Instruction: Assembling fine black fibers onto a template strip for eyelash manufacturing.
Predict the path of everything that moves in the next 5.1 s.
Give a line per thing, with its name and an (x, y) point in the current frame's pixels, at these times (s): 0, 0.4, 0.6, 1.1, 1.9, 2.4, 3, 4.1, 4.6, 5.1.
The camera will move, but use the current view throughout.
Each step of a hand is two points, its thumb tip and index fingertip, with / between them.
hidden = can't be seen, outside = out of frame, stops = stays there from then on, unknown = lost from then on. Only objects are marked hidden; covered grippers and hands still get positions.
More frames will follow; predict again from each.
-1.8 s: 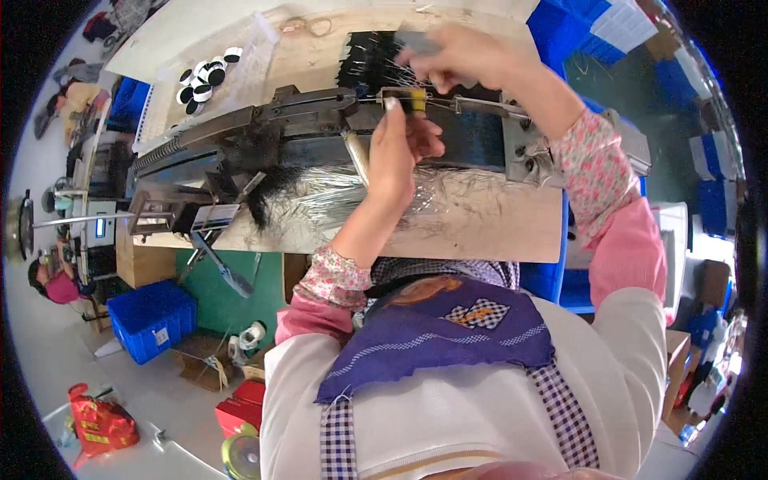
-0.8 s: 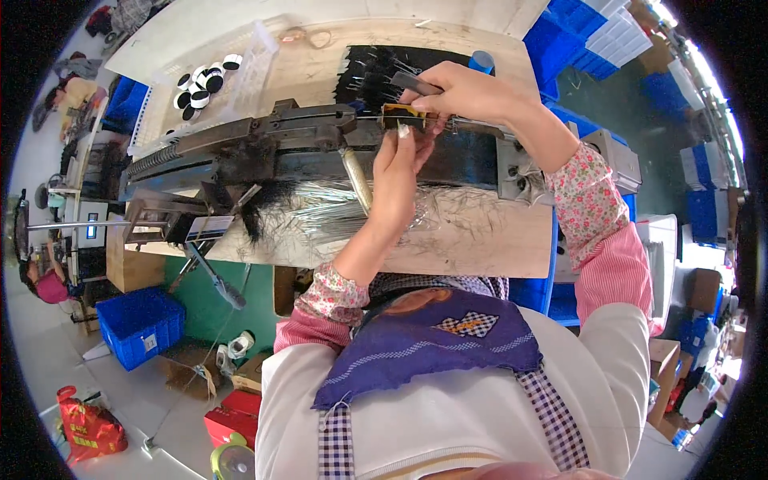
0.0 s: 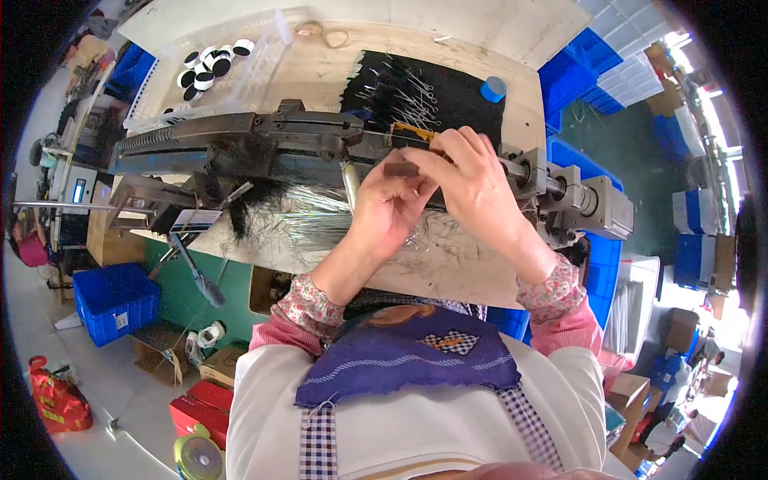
small yellow fiber tray: (412, 133) (405, 140) (389, 140) (383, 137) (391, 135) (389, 135) (388, 135) (388, 147) (433, 178) (433, 178)
flat gray metal plate: (402, 169) (411, 132) (397, 131) (385, 132) (396, 122) (392, 128) (392, 125) (400, 142) (456, 263) (578, 232)
blue-handled cutter lever: (209, 289) (209, 289) (209, 289) (209, 289) (209, 289) (209, 289) (209, 289) (209, 289) (209, 289) (185, 275)
thin metal brush wire: hidden hidden hidden hidden hidden hidden hidden hidden (428, 253) (491, 236)
left hand: (412, 194)/(413, 167) (410, 193)/(410, 161) (403, 189)/(404, 139) (400, 187)/(403, 144) (399, 182)/(401, 137) (395, 179)/(401, 136) (391, 182)/(397, 137) (390, 172)/(391, 149) (341, 267)/(333, 218) (205, 270)/(176, 264)
right hand: (437, 181)/(417, 153) (433, 134)/(423, 124) (422, 133)/(412, 126) (415, 143)/(403, 132) (428, 125)/(415, 116) (422, 130)/(407, 123) (414, 129)/(403, 119) (430, 166)/(424, 147) (452, 268)/(453, 256) (556, 222)/(558, 213)

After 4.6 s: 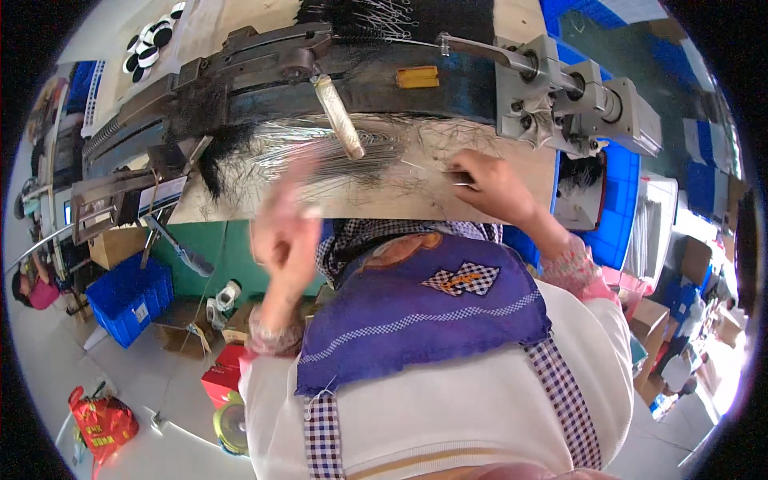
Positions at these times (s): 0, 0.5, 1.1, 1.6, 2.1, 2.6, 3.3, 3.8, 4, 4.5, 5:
small yellow fiber tray: (418, 77) (418, 77) (418, 77) (418, 77) (418, 77) (418, 77) (391, 85) (447, 131) (448, 151) (368, 33) (373, 40)
flat gray metal plate: (460, 178) (606, 140) (511, 100) (417, 81) hidden hidden hidden hidden hidden hidden (370, 19)
silver clamp lever: (340, 118) (340, 118) (340, 118) (225, 128) (314, 118) stops
blue-handled cutter lever: (196, 262) (171, 256) (190, 274) stops
thin metal brush wire: (426, 169) (496, 148) (394, 39) (407, 35) (420, 32) (333, 25) (357, 39) stops
left hand: (318, 206)/(297, 150) (190, 243)/(160, 247) (366, 125)/(378, 135) (171, 187)/(173, 183) (398, 54)/(394, 52) (261, 107)/(281, 118) (203, 166)/(233, 164) (238, 153)/(257, 158) (436, 58)/(439, 89) (362, 40)/(382, 56) (326, 38)/(400, 30)
right hand: (456, 184)/(456, 170) (577, 127)/(579, 115) (417, 38)/(415, 26) (442, 81)/(428, 65) (418, 56)/(419, 35) (333, 42)/(330, 31) (407, 90)/(382, 73) (458, 125)/(461, 116) (457, 140)/(459, 130) (391, 36)/(370, 30) (381, 28)/(366, 26)

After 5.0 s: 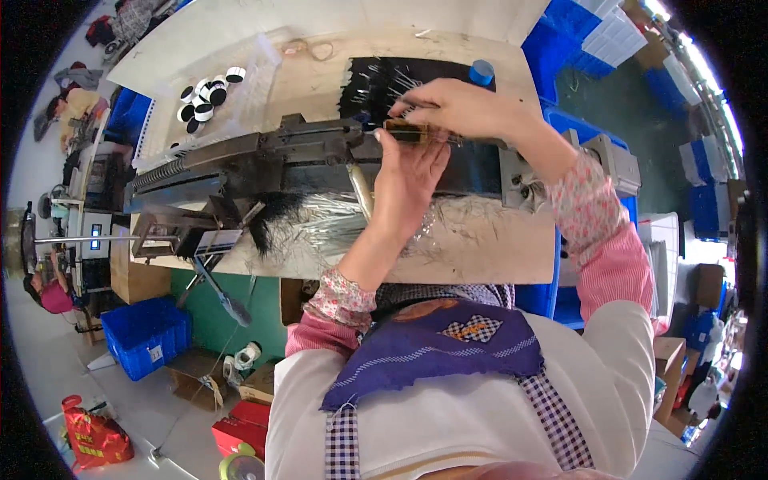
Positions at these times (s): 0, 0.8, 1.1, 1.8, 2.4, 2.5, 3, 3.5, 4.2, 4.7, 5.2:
small yellow fiber tray: (408, 131) (388, 133) (389, 129) (390, 130) (380, 127) (376, 126) (424, 159) stops
flat gray metal plate: (406, 113) (390, 125) (396, 122) (397, 121) (422, 176) (425, 184) (439, 216) hidden hidden (436, 156) (418, 148)
silver clamp lever: (361, 191) (361, 191) (361, 191) (361, 191) (361, 191) (361, 191) (361, 191) (361, 191) (361, 191) (304, 171) (286, 189)
blue-handled cutter lever: (236, 312) (236, 312) (236, 312) (236, 312) (236, 312) (236, 312) (236, 312) (189, 318) (239, 305) stops
thin metal brush wire: (405, 137) (405, 137) (405, 137) (405, 137) (405, 137) (405, 137) (405, 137) (405, 137) (405, 137) (405, 137) (440, 144)
thin metal brush wire: hidden hidden hidden hidden hidden hidden hidden (538, 195) (452, 128) stops
left hand: (375, 128)/(427, 123) (341, 145)/(395, 128) (340, 139)/(396, 126) (339, 138)/(396, 125) (330, 140)/(387, 127) (334, 137)/(389, 123) (407, 164)/(418, 160) (199, 316)/(168, 317) (368, 228)/(376, 230) (260, 185)/(272, 181) (442, 152)/(437, 158)
right hand: (415, 122)/(402, 119) (414, 127)/(406, 122) (421, 130)/(407, 122) (415, 122)/(404, 116) (408, 141)/(413, 132) (404, 140)/(411, 133) (441, 220)/(439, 208) (550, 192)/(550, 187) (473, 124)/(464, 116) (454, 149)/(440, 138) (454, 130)/(448, 116)

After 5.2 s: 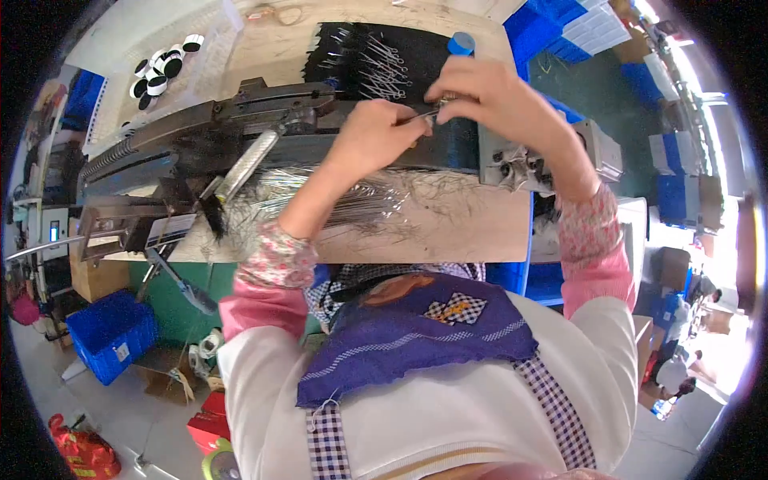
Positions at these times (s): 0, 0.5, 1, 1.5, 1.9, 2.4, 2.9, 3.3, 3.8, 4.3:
small yellow fiber tray: (406, 135) (406, 135) (406, 135) (409, 121) (468, 190) (398, 77) (388, 97) (360, 97) (369, 98) (370, 95)
flat gray metal plate: (399, 118) (378, 108) (358, 100) (369, 87) (378, 77) (389, 66) (403, 61) (392, 72) (376, 89) (383, 57)
silver clamp lever: (247, 164) (247, 164) (332, 164) (345, 166) stops
thin metal brush wire: (442, 102) (359, 93) (352, 96) (395, 102) stops
left hand: (425, 124)/(417, 130) (329, 154)/(346, 157) (361, 165)/(346, 161) (206, 180)/(227, 184) (444, 133)/(445, 159) (379, 96)/(395, 114) (372, 94)/(413, 100) (315, 97)/(388, 87) (308, 106)/(375, 92) (297, 109)/(368, 98)
right hand: (442, 102)/(436, 86) (364, 92)/(361, 76) (360, 103)/(351, 93) (423, 111)/(430, 105) (472, 183)/(478, 174) (415, 75)/(399, 65) (396, 85)/(381, 83) (408, 120)/(379, 92) (399, 92)/(389, 82) (406, 68)/(395, 50)

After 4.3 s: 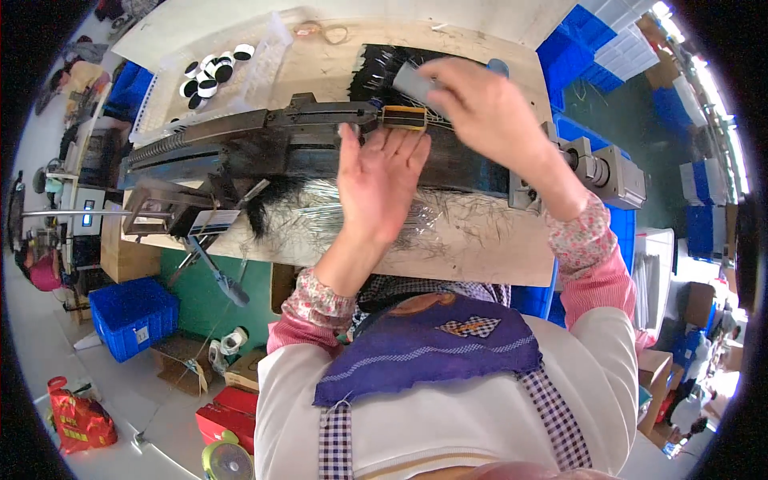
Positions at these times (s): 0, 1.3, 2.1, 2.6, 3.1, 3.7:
small yellow fiber tray: (404, 118) (439, 153) stops
flat gray metal plate: (415, 83) (467, 228) (456, 184) (445, 148) hidden hidden
silver clamp lever: (380, 179) (380, 179) (380, 179) (296, 157) (368, 176) (368, 176)
blue-handled cutter lever: (232, 289) (197, 276) (224, 298) stops
thin metal brush wire: (427, 125) (427, 125) (427, 125) (427, 125) (449, 138) hidden
thin metal brush wire: hidden (442, 206) (469, 132) (465, 124) (461, 117) (444, 114)
left hand: (339, 126)/(403, 120) (212, 275)/(178, 269) (353, 210)/(363, 210) (245, 171)/(247, 177) (455, 149)/(450, 150) (435, 130)/(429, 129)
right hand: (436, 94)/(426, 77) (474, 233)/(469, 225) (506, 150)/(501, 137) (466, 142)/(451, 130) (458, 124)/(461, 111) (453, 125)/(451, 109)

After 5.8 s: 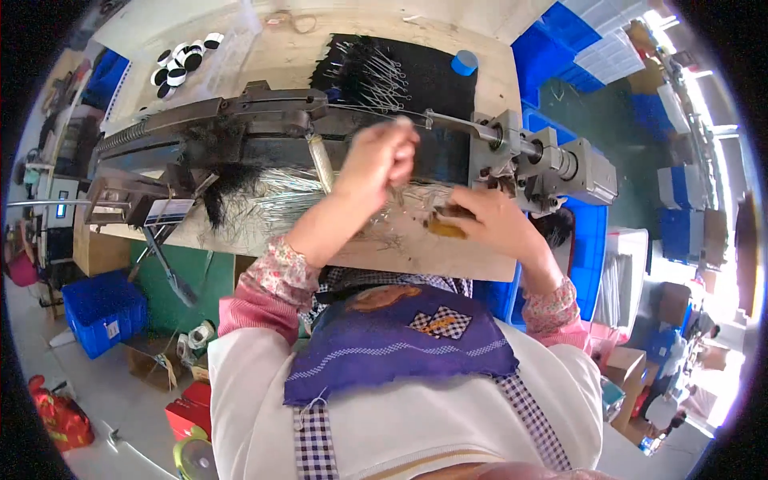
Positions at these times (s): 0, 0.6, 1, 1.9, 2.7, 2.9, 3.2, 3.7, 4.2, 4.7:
small yellow fiber tray: (448, 224) (369, 106) (379, 107) (360, 105) (360, 105) (349, 100) (369, 115) (407, 150) stops
flat gray metal plate: hidden (389, 93) (388, 75) (370, 100) (371, 89) (404, 117) (437, 150) (485, 205) hidden hidden
thin metal brush wire: hidden hidden hidden hidden hidden hidden hidden (448, 195) (434, 194) (407, 112)
left hand: (405, 121)/(411, 139) (369, 112)/(384, 126) (361, 99)/(403, 99) (309, 110)/(373, 98) (295, 117)/(351, 124) (303, 103)/(358, 105) (332, 112)/(366, 110) (243, 233)/(219, 204) (238, 244)/(202, 220) (357, 186)/(366, 193)
right hand: (448, 218)/(458, 207) (387, 105)/(375, 100) (385, 94)/(372, 93) (395, 102)/(386, 96) (391, 108)/(396, 92) (379, 119)/(379, 105) (405, 174)/(397, 150) (459, 202)/(464, 192) (468, 170)/(468, 167) (435, 118)/(426, 108)

